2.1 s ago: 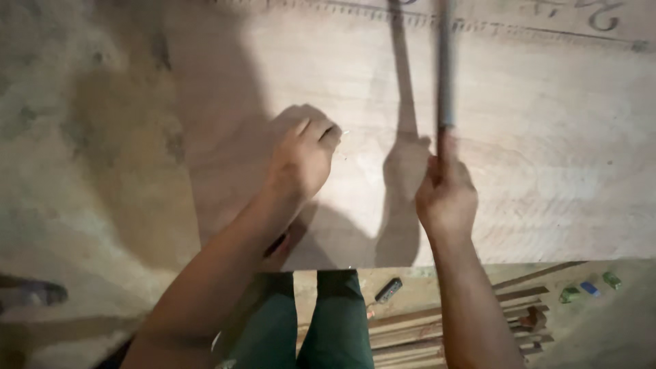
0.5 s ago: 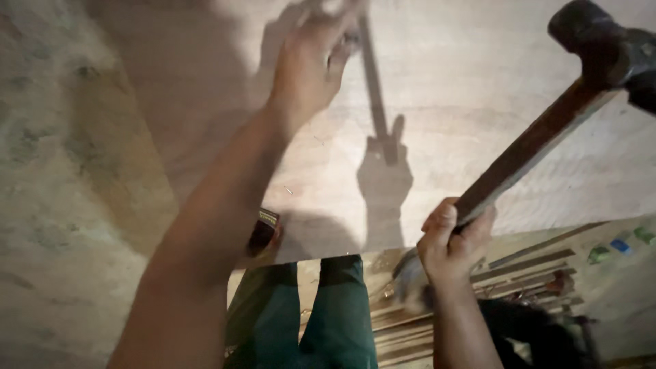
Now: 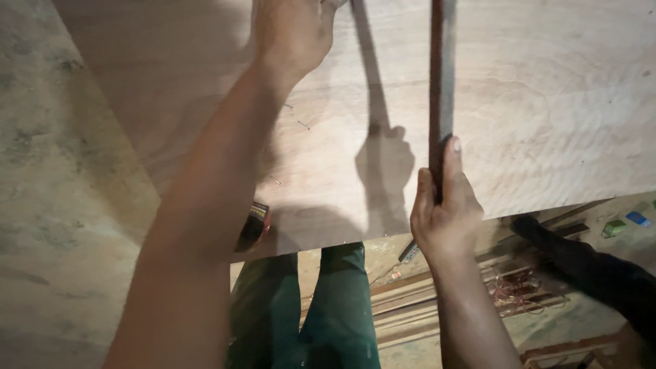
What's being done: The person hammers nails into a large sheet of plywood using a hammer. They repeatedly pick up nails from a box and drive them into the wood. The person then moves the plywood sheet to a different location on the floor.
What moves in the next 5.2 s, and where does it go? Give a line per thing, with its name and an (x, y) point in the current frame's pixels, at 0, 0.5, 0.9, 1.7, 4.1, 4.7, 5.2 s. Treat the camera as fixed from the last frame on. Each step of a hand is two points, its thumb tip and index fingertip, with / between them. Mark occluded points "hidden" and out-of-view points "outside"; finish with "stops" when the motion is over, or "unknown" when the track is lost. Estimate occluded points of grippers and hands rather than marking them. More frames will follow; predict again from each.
hammer with wooden handle: (443, 72) (410, 68) (414, 77) (386, 67) (411, 153) (393, 136) (407, 140)
right hand: (427, 166)/(460, 136) (406, 164)/(430, 130) (404, 172)/(429, 150) (394, 161)/(409, 125) (414, 228)/(434, 211) (410, 221)/(421, 195) (406, 217)/(418, 194)

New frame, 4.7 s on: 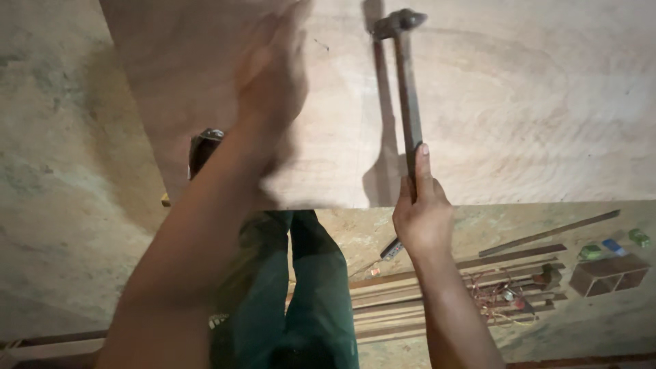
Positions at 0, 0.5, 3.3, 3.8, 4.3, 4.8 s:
hammer with wooden handle: (408, 92) (424, 96) (406, 157) (397, 147) (412, 153) (426, 178)
left hand: (297, 40)/(307, 7) (323, 51)/(328, 40) (353, 99)/(349, 91) unknown
right hand: (413, 187)/(429, 160) (408, 183)/(427, 155) (401, 218)/(417, 200) (401, 219)/(412, 196) (408, 214)/(423, 199) (404, 217)/(414, 207)

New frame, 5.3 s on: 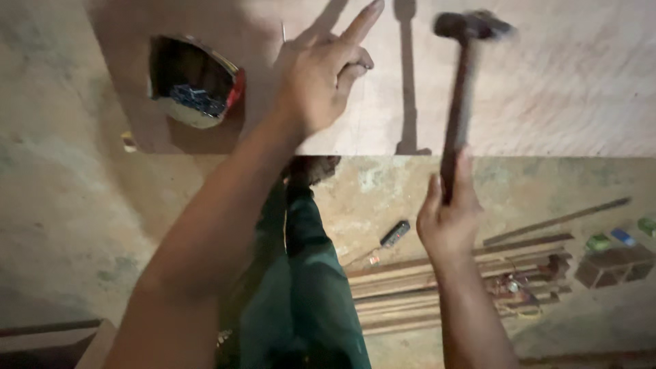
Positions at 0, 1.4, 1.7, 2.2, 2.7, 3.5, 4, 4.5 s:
hammer with wooden handle: (461, 92) (396, 137) (400, 140) (408, 152) (388, 140) (533, 65) (509, 114) (421, 169)
red cardboard box of nails: (195, 82) (195, 82) (195, 82) (195, 82) (195, 82) (233, 89) (511, 43) (511, 43)
left hand: (363, 66)/(376, 8) (348, 74)/(374, 35) (348, 72)/(370, 27) (330, 57)/(344, 24) (331, 60)/(346, 28) (215, 87)/(194, 55) (288, 65)/(279, 55) (289, 62)/(283, 49)
right hand: (437, 176)/(465, 149) (403, 210)/(420, 181) (405, 213)/(415, 187) (404, 219)/(420, 197) (398, 213)/(406, 186) (464, 110)/(464, 112) (458, 122)/(461, 122) (458, 92)/(446, 111)

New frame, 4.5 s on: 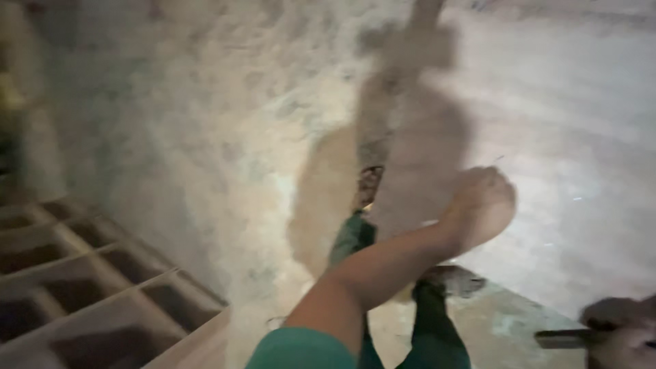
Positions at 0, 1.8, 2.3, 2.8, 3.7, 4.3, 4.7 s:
hammer with wooden handle: (584, 338) (513, 42) (491, 34) (486, 33) (488, 30) (595, 80) (503, 20)
right hand: (646, 292)/(628, 301) (477, 117)/(503, 75) (459, 101)/(486, 64) (457, 107)/(481, 74) (465, 101)/(483, 64) (530, 143)/(571, 111) (470, 104)/(491, 68)

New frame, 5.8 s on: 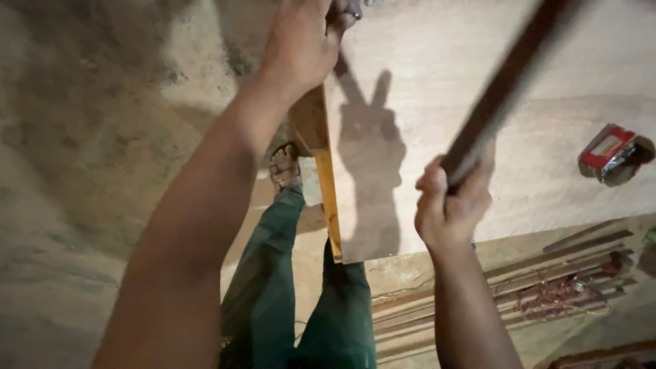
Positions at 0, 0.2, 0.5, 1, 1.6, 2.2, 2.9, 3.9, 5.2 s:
hammer with wooden handle: (507, 87) (497, 106) (458, 98) (394, 89) (392, 90) (392, 83) (406, 99) (435, 161) (481, 174)
left hand: (335, 20)/(339, 1) (335, 23)/(346, 19) (341, 27)/(338, 23) (332, 27)/(339, 20) (336, 61)/(294, 13) (334, 60)/(301, 13) (333, 68)/(306, 24) (619, 172)/(603, 167) (455, 183)/(455, 170)
right hand: (441, 167)/(481, 134) (445, 197)/(455, 179) (437, 193)/(466, 176) (403, 180)/(416, 145) (405, 182)/(415, 152) (405, 177)/(415, 144) (406, 174)/(416, 142) (426, 220)/(426, 220) (457, 214)/(457, 220)

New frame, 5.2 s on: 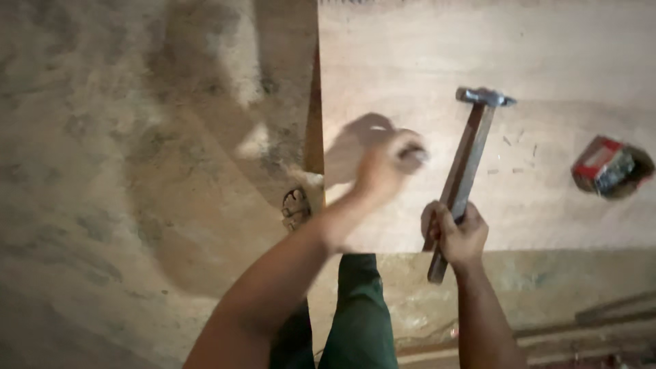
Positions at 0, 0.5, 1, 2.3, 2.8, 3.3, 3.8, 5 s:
hammer with wooden handle: (466, 164) (518, 187) (517, 183) (431, 152) (386, 136) (387, 136) (403, 134) (371, 140)
left hand: (430, 157)/(432, 147) (471, 169)/(487, 151) (498, 147)/(503, 132) (345, 87)/(341, 83) (335, 85)/(338, 78) (335, 92)/(329, 61) (336, 105)/(318, 72) (331, 105)/(311, 75)
right hand: (441, 205)/(442, 212) (469, 211)/(467, 207) (465, 209)/(464, 211) (416, 225)/(433, 210) (387, 210)/(398, 187) (385, 216)/(398, 192) (387, 204)/(405, 185) (378, 214)/(385, 185)

